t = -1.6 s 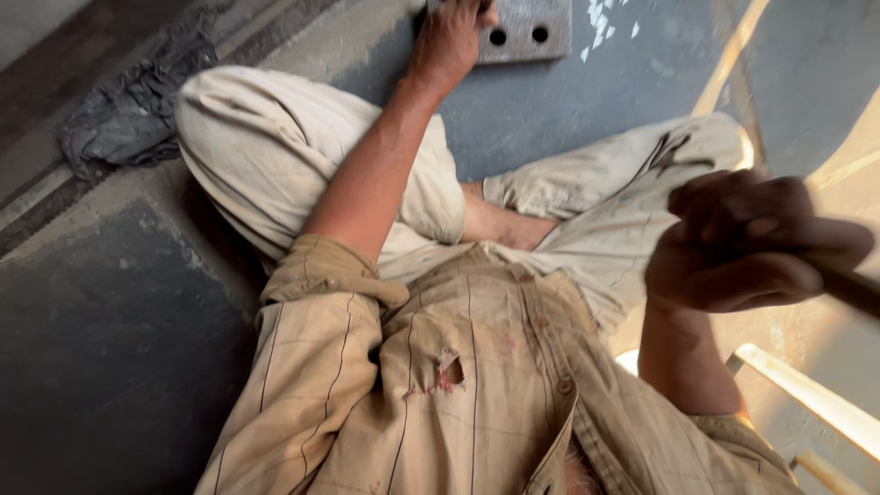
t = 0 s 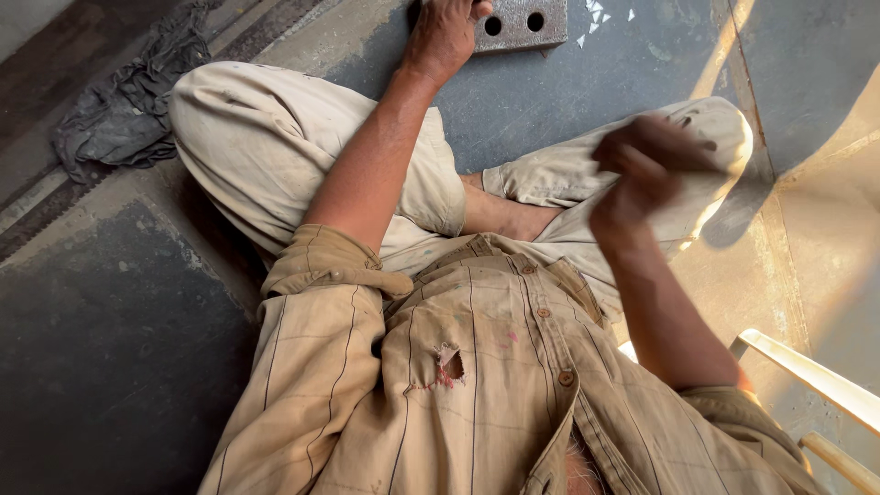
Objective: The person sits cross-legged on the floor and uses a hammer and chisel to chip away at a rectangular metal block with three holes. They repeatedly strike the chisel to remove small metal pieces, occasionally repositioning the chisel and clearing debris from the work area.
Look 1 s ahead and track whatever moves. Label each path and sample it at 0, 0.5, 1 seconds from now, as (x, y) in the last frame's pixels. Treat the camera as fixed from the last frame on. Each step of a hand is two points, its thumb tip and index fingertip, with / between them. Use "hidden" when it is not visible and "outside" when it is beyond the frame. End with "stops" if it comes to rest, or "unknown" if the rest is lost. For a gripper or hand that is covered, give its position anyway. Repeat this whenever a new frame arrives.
small wooden-handled ball-peen hammer: (681, 148) (593, 97) (563, 119)
right hand: (624, 139)/(614, 140) (577, 167)/(578, 194) (557, 177)/(558, 202)

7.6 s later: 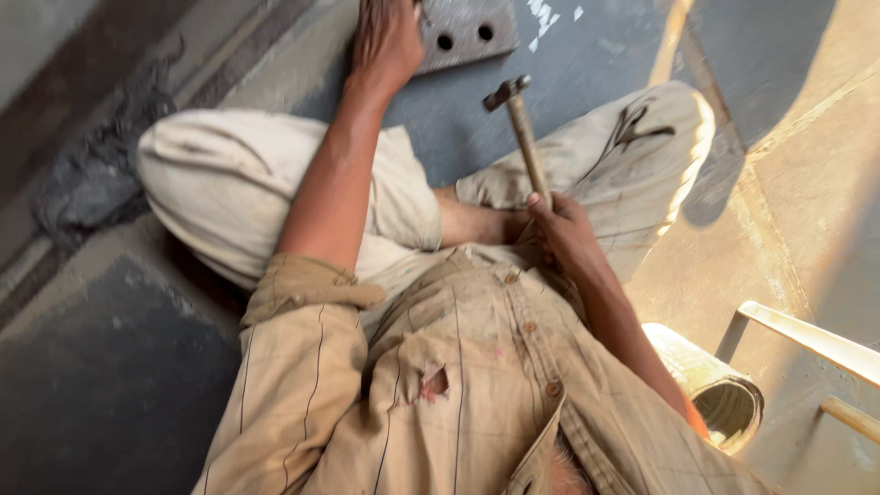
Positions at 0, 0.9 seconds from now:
small wooden-handled ball-peen hammer: (527, 144) (479, 136)
right hand: (531, 196)/(534, 217) (486, 182)/(487, 190)

